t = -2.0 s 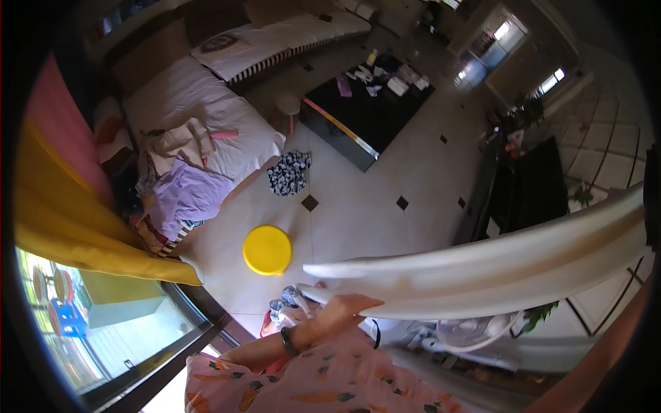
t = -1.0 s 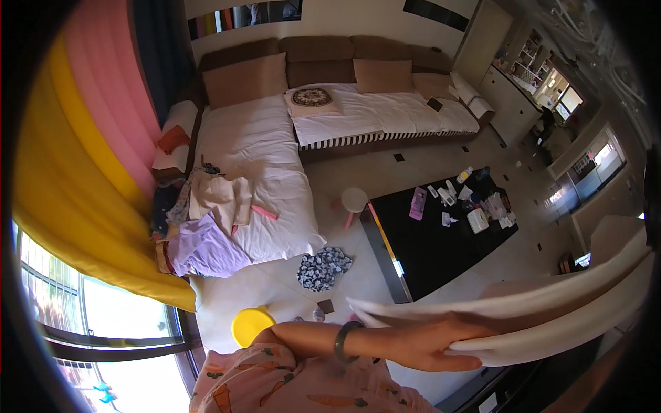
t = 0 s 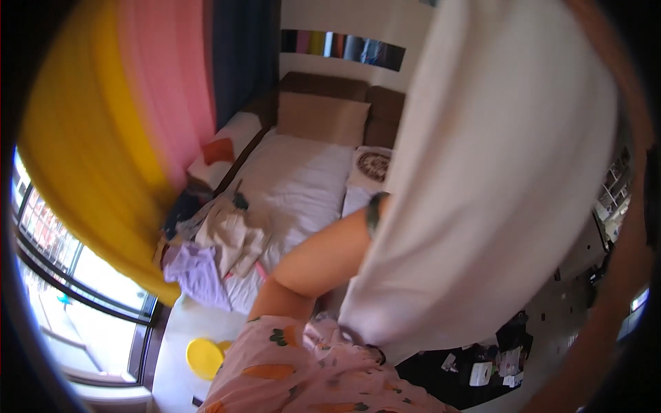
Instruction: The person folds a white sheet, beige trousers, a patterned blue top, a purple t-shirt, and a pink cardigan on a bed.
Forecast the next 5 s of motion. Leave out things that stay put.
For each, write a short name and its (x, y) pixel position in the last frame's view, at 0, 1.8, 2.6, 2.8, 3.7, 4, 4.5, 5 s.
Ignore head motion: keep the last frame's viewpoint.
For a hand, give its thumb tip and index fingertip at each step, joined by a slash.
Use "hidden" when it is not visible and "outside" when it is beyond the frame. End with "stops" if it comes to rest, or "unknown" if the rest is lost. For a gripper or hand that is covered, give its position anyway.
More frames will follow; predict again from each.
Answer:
white sheet: (485, 186) (347, 55) (331, 59) (329, 60) (330, 38) (331, 30) (293, 181) (289, 210)
left hand: (451, 161)/(477, 160) outside unknown

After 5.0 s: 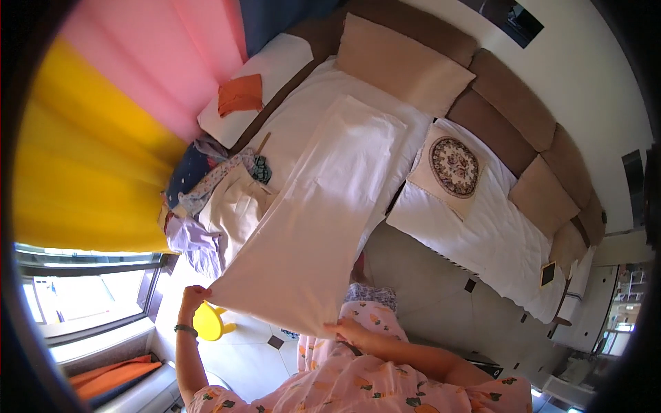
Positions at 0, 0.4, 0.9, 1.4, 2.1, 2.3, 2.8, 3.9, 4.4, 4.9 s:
white sheet: (310, 222) (305, 232) (321, 216) (336, 165) (337, 164) (333, 168) (316, 190) (297, 243) (303, 242) (300, 237)
left hand: (211, 293)/(208, 295) (213, 308)/(212, 310) (217, 315)/(217, 316) (275, 218)/(273, 209) (280, 217)/(274, 212) (280, 221)/(275, 220) (276, 229)/(265, 222) (236, 290)/(234, 290) (249, 304)/(249, 307) (252, 335)/(251, 333)
right hand: (323, 325)/(326, 335) (316, 343)/(320, 348) (354, 251)/(353, 255) (360, 106)/(363, 104) (349, 109)/(346, 103) (353, 105)/(350, 102) (341, 128)/(338, 126) (313, 249)/(315, 250) (311, 246)/(311, 247) (297, 197)/(295, 192)

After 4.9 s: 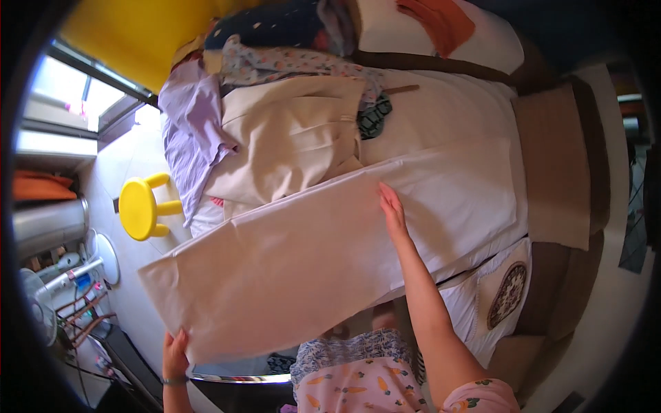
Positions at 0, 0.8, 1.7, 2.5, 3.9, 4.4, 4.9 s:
white sheet: (341, 248) (482, 196) (453, 195) (441, 201) (449, 199) (447, 191) (441, 195)
left hand: (182, 334)/(181, 321) (545, 189)/(540, 186) (412, 162)/(415, 153) (364, 178)/(359, 166) (374, 226)/(368, 227) (370, 227)/(365, 230) (373, 234)/(367, 233)
right hand: (382, 196)/(381, 184) (512, 234)/(505, 222) (502, 219)/(498, 218) (420, 269)/(413, 266) (445, 156)/(444, 144) (440, 161)/(439, 148) (437, 210)/(438, 195)

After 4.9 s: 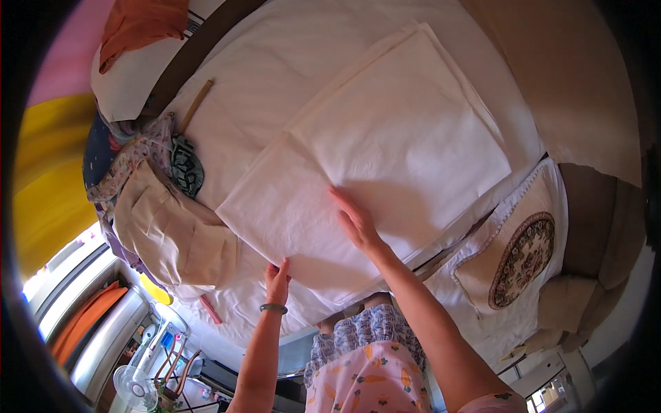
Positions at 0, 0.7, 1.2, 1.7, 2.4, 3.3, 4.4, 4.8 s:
white sheet: (367, 165) (374, 162) (378, 178) (409, 131) (414, 133) (410, 99) (446, 94) (450, 160)
left hand: (284, 259)/(286, 254) (289, 265)/(289, 259) (360, 288)/(333, 259) (395, 143)/(387, 126) (430, 113)/(433, 109) (378, 154)/(367, 153) (393, 71)/(390, 63) (335, 183)/(360, 179)
right hand: (340, 211)/(333, 190) (333, 145)/(328, 124) (413, 263)/(410, 242) (447, 207)/(446, 206) (464, 203)/(460, 194) (487, 141)/(491, 135) (507, 73)/(501, 61) (507, 242)/(508, 232)

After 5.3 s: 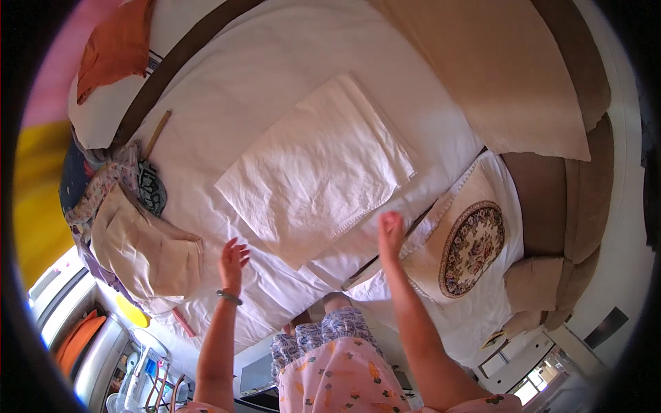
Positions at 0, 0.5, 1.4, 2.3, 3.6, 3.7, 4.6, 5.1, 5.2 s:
white sheet: (315, 170) (310, 173) (341, 146) stops
beige trousers: (143, 251) (143, 251) (143, 251) (143, 251) (143, 251) (143, 251) (211, 282) (240, 235) (242, 233)
left hand: (235, 248)/(236, 240) (276, 241)/(262, 240) (386, 170)/(347, 147) (326, 182)/(322, 159) (323, 331)/(323, 326) (319, 324)/(318, 319) (323, 325)/(318, 328) (227, 303)/(219, 304) (216, 295)/(207, 298)
right hand: (375, 218)/(381, 216) (384, 180)/(395, 166) (362, 222)/(365, 211) (382, 214)/(386, 193) (249, 244)/(259, 245) (228, 229)/(235, 229) (304, 215)/(304, 215) (296, 177)/(294, 173) (287, 181)/(288, 175)

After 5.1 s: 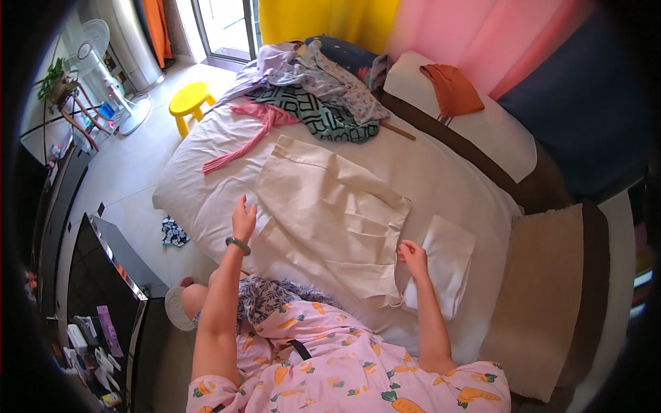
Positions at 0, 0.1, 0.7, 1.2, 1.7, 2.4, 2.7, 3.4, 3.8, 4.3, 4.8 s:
white sheet: (444, 263) (444, 263) (444, 263) (441, 273) (472, 285) (459, 264) stops
beige trousers: (333, 215) (334, 217) (344, 197) (345, 202) (345, 202) (335, 218) (331, 223) (336, 223) (337, 214) (335, 217) (346, 217)
left hand: (253, 206)/(246, 197) (259, 194)/(250, 184) (259, 126)/(259, 124) (247, 207)/(249, 203) (266, 226)/(266, 224) (233, 238)/(229, 234) (244, 270)/(241, 251) (252, 255)/(251, 248) (275, 201)/(272, 196) (289, 196)/(285, 193) (245, 218)/(240, 209)
right hand: (403, 247)/(402, 245) (398, 241)/(400, 241) (437, 193)/(433, 191) (463, 281)/(460, 286) (489, 286)/(497, 285) (426, 261)/(427, 259) (409, 281)/(411, 265) (413, 275)/(414, 270) (408, 235)/(410, 235) (409, 242)/(410, 238) (444, 245)/(453, 227)

